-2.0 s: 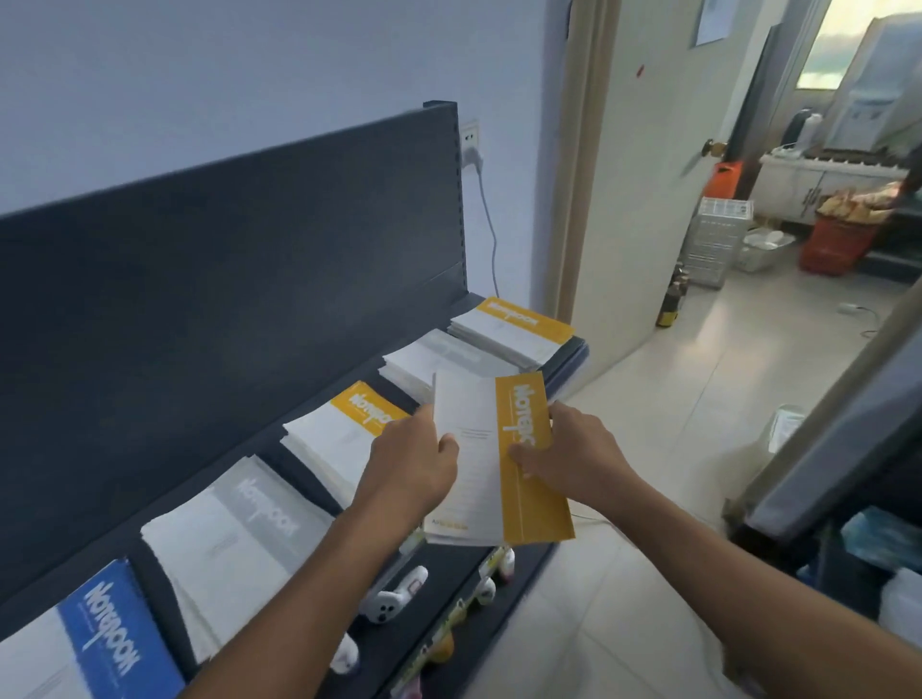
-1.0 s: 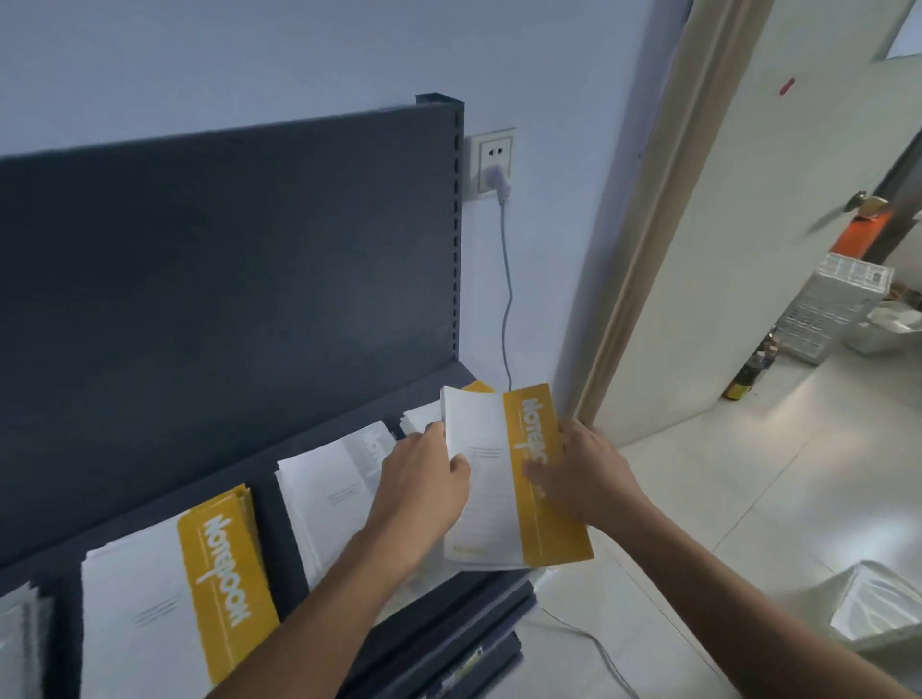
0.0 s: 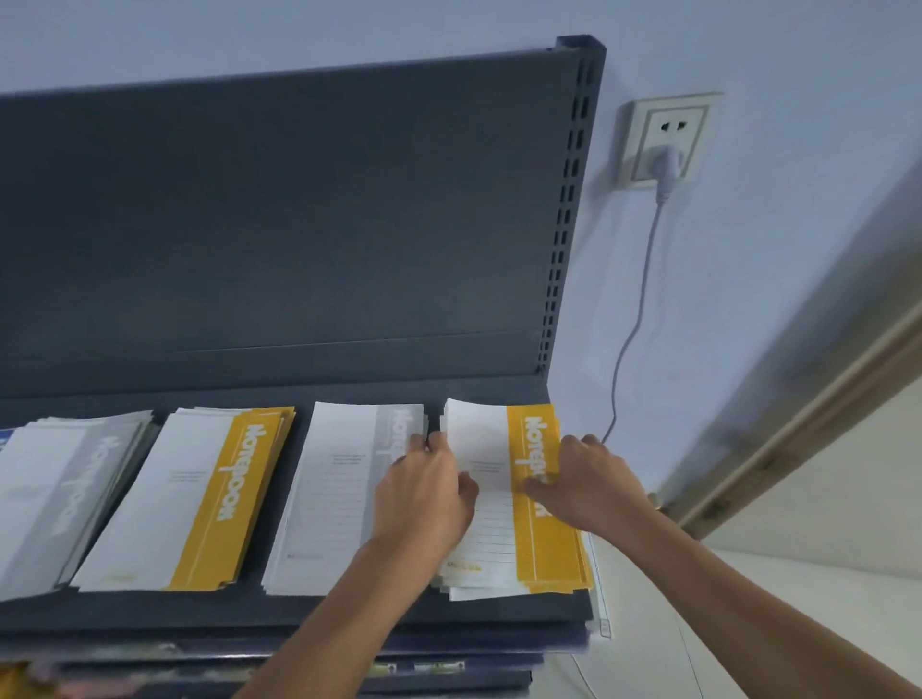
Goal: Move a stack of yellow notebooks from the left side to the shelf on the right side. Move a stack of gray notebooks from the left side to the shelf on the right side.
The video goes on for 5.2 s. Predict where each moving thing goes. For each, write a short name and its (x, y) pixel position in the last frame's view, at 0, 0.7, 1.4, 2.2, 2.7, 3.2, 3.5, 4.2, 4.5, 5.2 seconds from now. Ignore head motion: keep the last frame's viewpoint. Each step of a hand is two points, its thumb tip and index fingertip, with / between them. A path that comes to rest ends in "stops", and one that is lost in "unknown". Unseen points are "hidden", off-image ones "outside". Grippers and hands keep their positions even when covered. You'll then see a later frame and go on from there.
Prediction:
left hand: (465, 458)/(442, 434) (116, 464)/(116, 453) outside outside outside outside outside outside outside outside
right hand: (520, 475)/(556, 466) (207, 439)/(230, 404) outside outside outside outside outside outside outside outside

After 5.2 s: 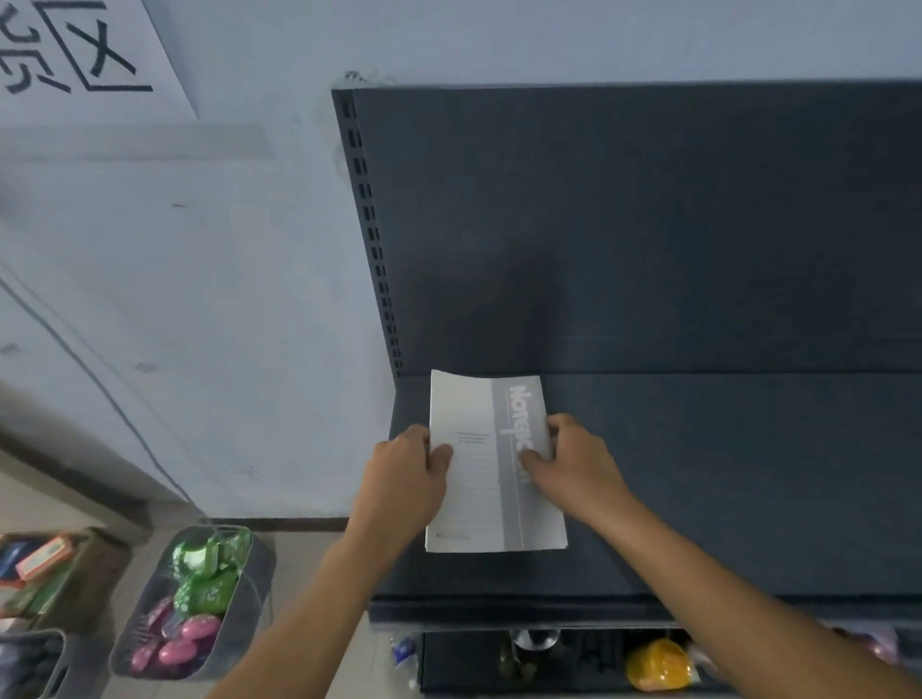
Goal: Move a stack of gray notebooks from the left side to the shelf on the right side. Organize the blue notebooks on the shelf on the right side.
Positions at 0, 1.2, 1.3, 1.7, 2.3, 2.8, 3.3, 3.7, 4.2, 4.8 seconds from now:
thin bundle of gray notebooks: (491, 461) outside outside outside outside outside outside outside hidden hidden
left hand: (440, 439)/(430, 462) outside outside outside outside outside outside outside outside outside
right hand: (522, 446)/(537, 426) outside outside outside outside outside outside outside outside outside

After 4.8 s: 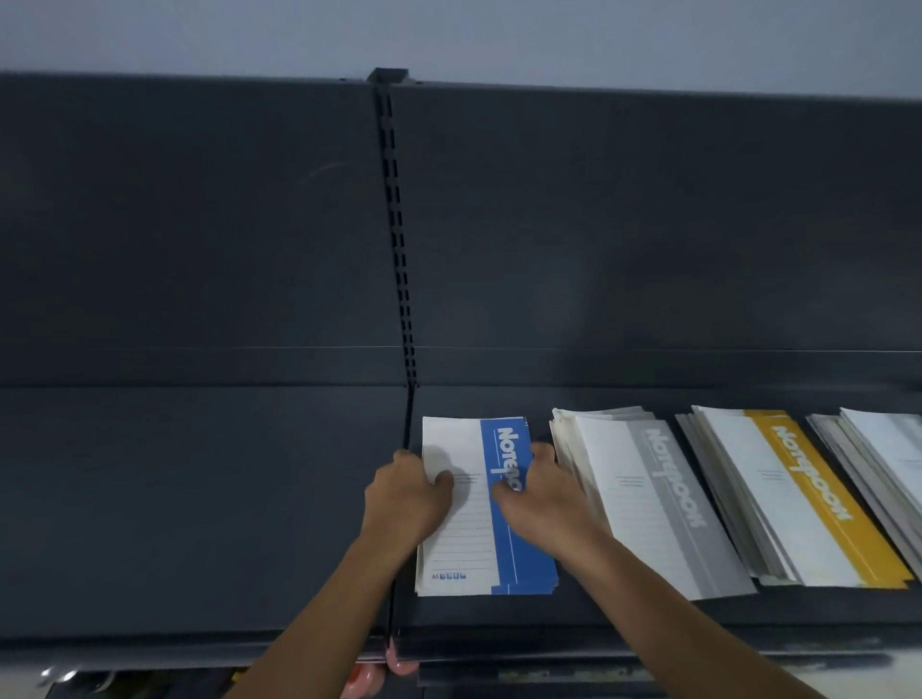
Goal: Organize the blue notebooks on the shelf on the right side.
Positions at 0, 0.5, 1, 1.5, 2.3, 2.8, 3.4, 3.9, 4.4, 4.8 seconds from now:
stack of blue notebooks: (481, 504) (476, 451) (473, 466) (469, 501) (473, 505) (458, 503) stops
stack of gray notebooks: (648, 497) (648, 497) (648, 497) (648, 497) (648, 497) (647, 504) (666, 484) (685, 479) (669, 476) (638, 504)
left hand: (444, 464)/(417, 470) (433, 442)/(440, 422) (427, 466)/(430, 452) (434, 475)/(410, 487) (442, 460)/(411, 452) (614, 472)/(560, 470) (643, 479)/(616, 453) (659, 520)/(623, 441) (656, 493)/(618, 459) (612, 475)/(585, 493)
right hand: (499, 478)/(517, 456) (504, 444)/(520, 423) (501, 473)/(509, 447) (491, 483)/(506, 488) (515, 469)/(534, 485) (673, 483)/(682, 475) (672, 491)/(686, 434) (687, 508)/(732, 444) (684, 502)/(711, 453) (663, 505)/(674, 492)

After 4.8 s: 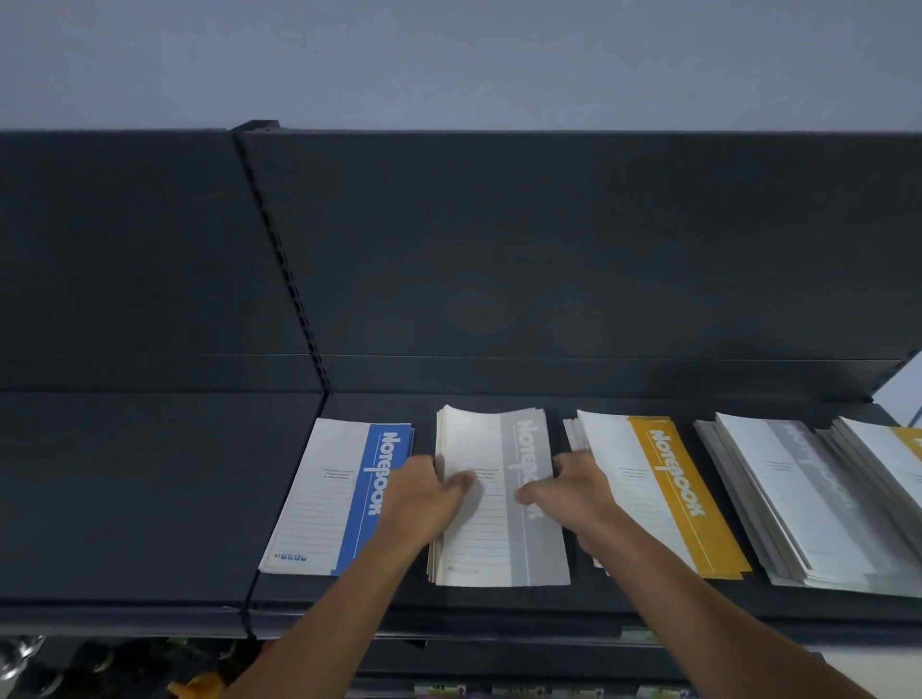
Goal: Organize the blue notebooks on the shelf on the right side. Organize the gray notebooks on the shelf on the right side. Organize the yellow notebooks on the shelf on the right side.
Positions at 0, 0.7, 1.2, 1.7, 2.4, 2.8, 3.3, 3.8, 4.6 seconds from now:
stack of yellow notebooks: (658, 491) (658, 491) (646, 496) (637, 490) (680, 474) (702, 467) (680, 471) (653, 499) (633, 496)
stack of gray notebooks: (807, 499) (807, 499) (807, 499) (807, 499) (807, 499) (807, 499) (807, 499) (807, 499) (779, 504)
left hand: (471, 467)/(450, 485) (474, 466)/(437, 461) (608, 450)/(580, 437) (631, 464)/(600, 463) (682, 489)/(648, 424) (691, 490)/(653, 395) (659, 457)/(641, 437) (630, 463)/(605, 474) (787, 457)/(730, 428)
right hand: (518, 496)/(530, 484) (515, 487)/(532, 492) (669, 455)/(677, 451) (686, 483)/(683, 488) (728, 480)/(740, 447) (730, 481)/(744, 435) (718, 478)/(722, 455) (678, 490)/(692, 486) (833, 464)/(838, 452)

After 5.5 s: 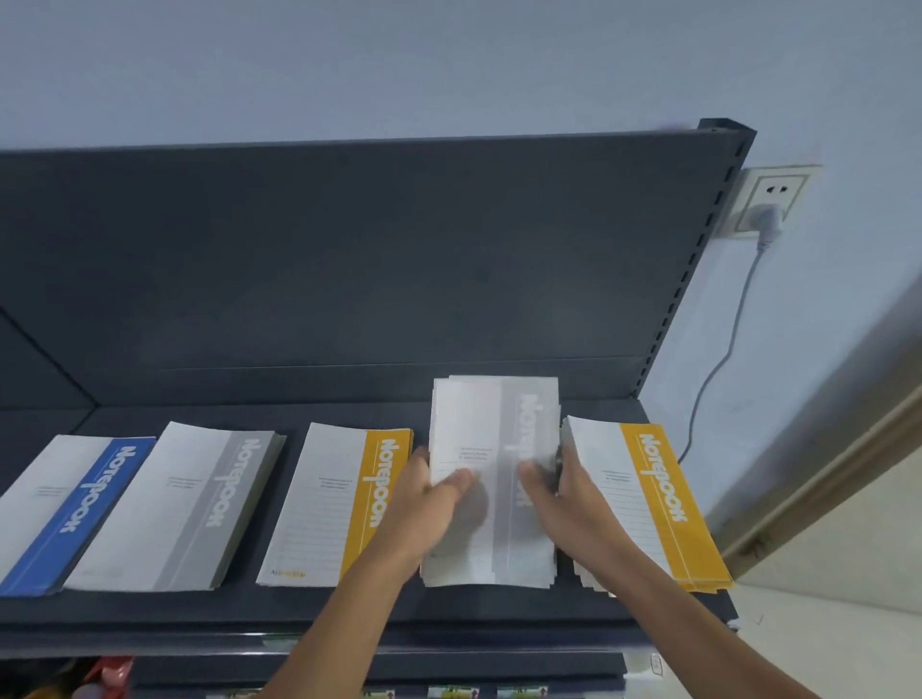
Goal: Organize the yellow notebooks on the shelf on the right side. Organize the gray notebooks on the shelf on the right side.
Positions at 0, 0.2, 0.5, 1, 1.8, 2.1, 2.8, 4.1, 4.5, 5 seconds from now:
stack of gray notebooks: (493, 481) (500, 452) (493, 479) (497, 496) (497, 502) (497, 504) (485, 504) stops
stack of yellow notebooks: (648, 497) (648, 497) (648, 497) (648, 497) (648, 497) (648, 497) (634, 502) (673, 459) (654, 461) (638, 498)
left hand: (470, 467)/(461, 446) (476, 465)/(460, 426) (475, 489)/(461, 432) (455, 511)/(453, 468) (463, 464)/(446, 484) (460, 465)/(439, 457) (630, 489)/(586, 443) (668, 490)/(641, 419) (647, 481)/(618, 454) (630, 486)/(590, 486)
right hand: (521, 459)/(536, 441) (528, 458)/(543, 434) (517, 488)/(535, 446) (520, 528)/(532, 480) (525, 490)/(542, 484) (517, 483)/(540, 462) (671, 495)/(693, 487) (702, 491)/(746, 455) (703, 492)/(724, 459) (667, 502)/(685, 499)

